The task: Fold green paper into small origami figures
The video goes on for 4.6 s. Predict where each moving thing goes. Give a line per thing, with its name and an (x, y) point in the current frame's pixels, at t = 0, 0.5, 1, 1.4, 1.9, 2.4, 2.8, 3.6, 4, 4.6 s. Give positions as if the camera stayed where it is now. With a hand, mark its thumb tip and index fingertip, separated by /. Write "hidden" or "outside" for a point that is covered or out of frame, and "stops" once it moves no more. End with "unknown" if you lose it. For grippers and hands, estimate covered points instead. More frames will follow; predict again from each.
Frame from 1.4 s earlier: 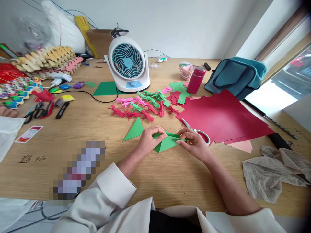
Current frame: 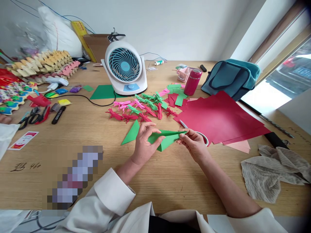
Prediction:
folded green paper: (168, 138) (169, 140) (170, 141) (170, 141) (170, 142) (170, 142) (168, 143) (164, 149) stops
left hand: (163, 135)/(160, 134) (166, 140)/(163, 142) (167, 140)/(163, 143) (168, 141)/(163, 144) (168, 141)/(163, 145) (167, 141)/(163, 145) (166, 138)/(161, 142) (164, 141)/(160, 144) (165, 141)/(160, 144) (167, 142)/(167, 142)
right hand: (180, 135)/(180, 134) (178, 136)/(178, 135) (181, 135)/(181, 132) (183, 133)/(182, 133) (184, 133)/(184, 134) (184, 132)/(184, 136) (184, 132)/(183, 135) (180, 140)/(179, 139) stops

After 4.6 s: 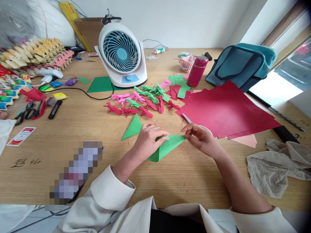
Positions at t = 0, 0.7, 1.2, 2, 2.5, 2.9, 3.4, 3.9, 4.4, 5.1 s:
folded green paper: (166, 146) (167, 149) (167, 150) (166, 152) (166, 151) (169, 146) (168, 146) (163, 151) (163, 150) (169, 141)
left hand: (169, 138)/(169, 137) (170, 140)/(168, 141) (170, 142)/(168, 142) (169, 143)/(167, 146) (170, 140)/(167, 144) (170, 136)/(168, 140) (170, 136)/(166, 139) (164, 141)/(163, 143) (163, 143)/(164, 140) (174, 156)/(170, 148)
right hand: (184, 136)/(182, 133) (178, 141)/(179, 144) (178, 142)/(182, 145) (177, 142)/(180, 145) (180, 137)/(184, 140) (172, 137)/(173, 139) (178, 133)/(182, 135) (184, 136)/(182, 139) (184, 143)/(175, 143) (182, 146)/(174, 140)

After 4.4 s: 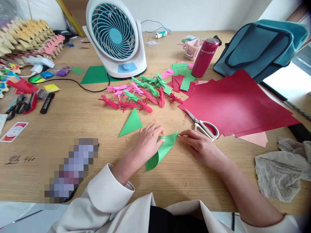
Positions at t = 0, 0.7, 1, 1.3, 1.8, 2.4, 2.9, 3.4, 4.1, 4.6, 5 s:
folded green paper: (163, 149) (170, 139) (159, 140) (160, 140) (160, 140) (158, 139) (162, 146) (160, 149) (157, 147) stops
left hand: (163, 140)/(164, 137) (174, 155)/(171, 146) (174, 161)/(173, 143) (174, 163)/(173, 142) (176, 166)/(174, 142) (175, 165)/(173, 146) (164, 154)/(169, 147) (162, 170)/(169, 150) (162, 183)/(169, 154) stops
right hand: (187, 142)/(176, 141) (184, 144)/(175, 138) (182, 147)/(173, 140) (183, 150)/(173, 140) (187, 144)/(179, 133) (178, 145)/(165, 135) (174, 143)/(162, 144) (176, 144)/(162, 144) (171, 145)/(158, 142) stops

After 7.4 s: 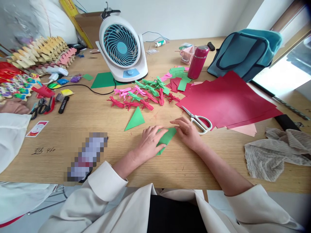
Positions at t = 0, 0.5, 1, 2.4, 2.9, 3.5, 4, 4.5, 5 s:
folded green paper: (166, 137) (160, 130) (161, 130) (165, 132) (164, 132) (164, 131) (170, 121) (168, 120) (166, 120)
left hand: (164, 144)/(168, 131) (156, 141)/(161, 141) (153, 144)/(160, 140) (161, 141)/(158, 136) (151, 135)/(150, 131) (155, 129)/(153, 127) (161, 112)/(158, 114) (161, 116)/(157, 122) (157, 113)/(155, 118)
right hand: (178, 127)/(170, 123) (178, 141)/(171, 142) (169, 144)/(163, 143) (178, 153)/(170, 150) (178, 153)/(168, 150) (179, 153)/(169, 150) (172, 120)/(173, 121) (167, 122)/(167, 123) (167, 121)/(167, 125)

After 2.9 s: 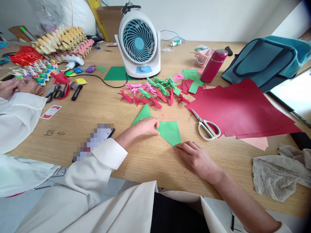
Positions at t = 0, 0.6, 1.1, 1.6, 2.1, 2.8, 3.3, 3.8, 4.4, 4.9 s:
folded green paper: (170, 132) (170, 131) (178, 122) (176, 121) (174, 120) (170, 121) (174, 114) (175, 112) (166, 105) (157, 102)
white-handled scissors: (204, 124) (204, 124) (204, 124) (204, 124) (204, 124) (204, 124) (204, 124) (204, 124) (201, 123) (192, 124)
left hand: (156, 133)/(156, 130) (161, 128)/(159, 125) (171, 112)/(167, 113) (170, 115)/(165, 121) (166, 112)/(163, 117) (163, 111)/(158, 121) (170, 116)/(162, 124) (172, 118)/(172, 123) (166, 114)/(164, 115) (162, 110)/(159, 111)
right hand: (182, 155)/(172, 151) (182, 156)/(173, 151) (181, 121)/(181, 122) (175, 123)/(174, 124) (176, 122)/(174, 125) (174, 125)/(178, 132) (178, 121)/(182, 128) (179, 120)/(180, 126) (203, 127)/(208, 130) (186, 132)/(191, 133)

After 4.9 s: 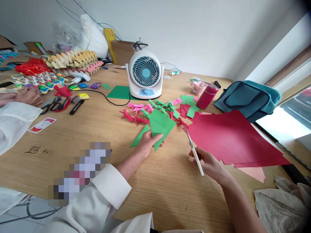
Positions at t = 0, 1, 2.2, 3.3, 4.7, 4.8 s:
folded green paper: (160, 126) (165, 124) (169, 129) (169, 130) stops
white-handled scissors: (194, 150) (186, 160) stops
left hand: (165, 134)/(161, 134) (163, 133)/(161, 134) (167, 138)/(165, 139) (167, 139)/(164, 141) (168, 140)/(164, 142) (169, 141)/(165, 144)
right hand: (188, 159)/(192, 160) (181, 167)/(185, 172) (181, 162)/(185, 171) stops

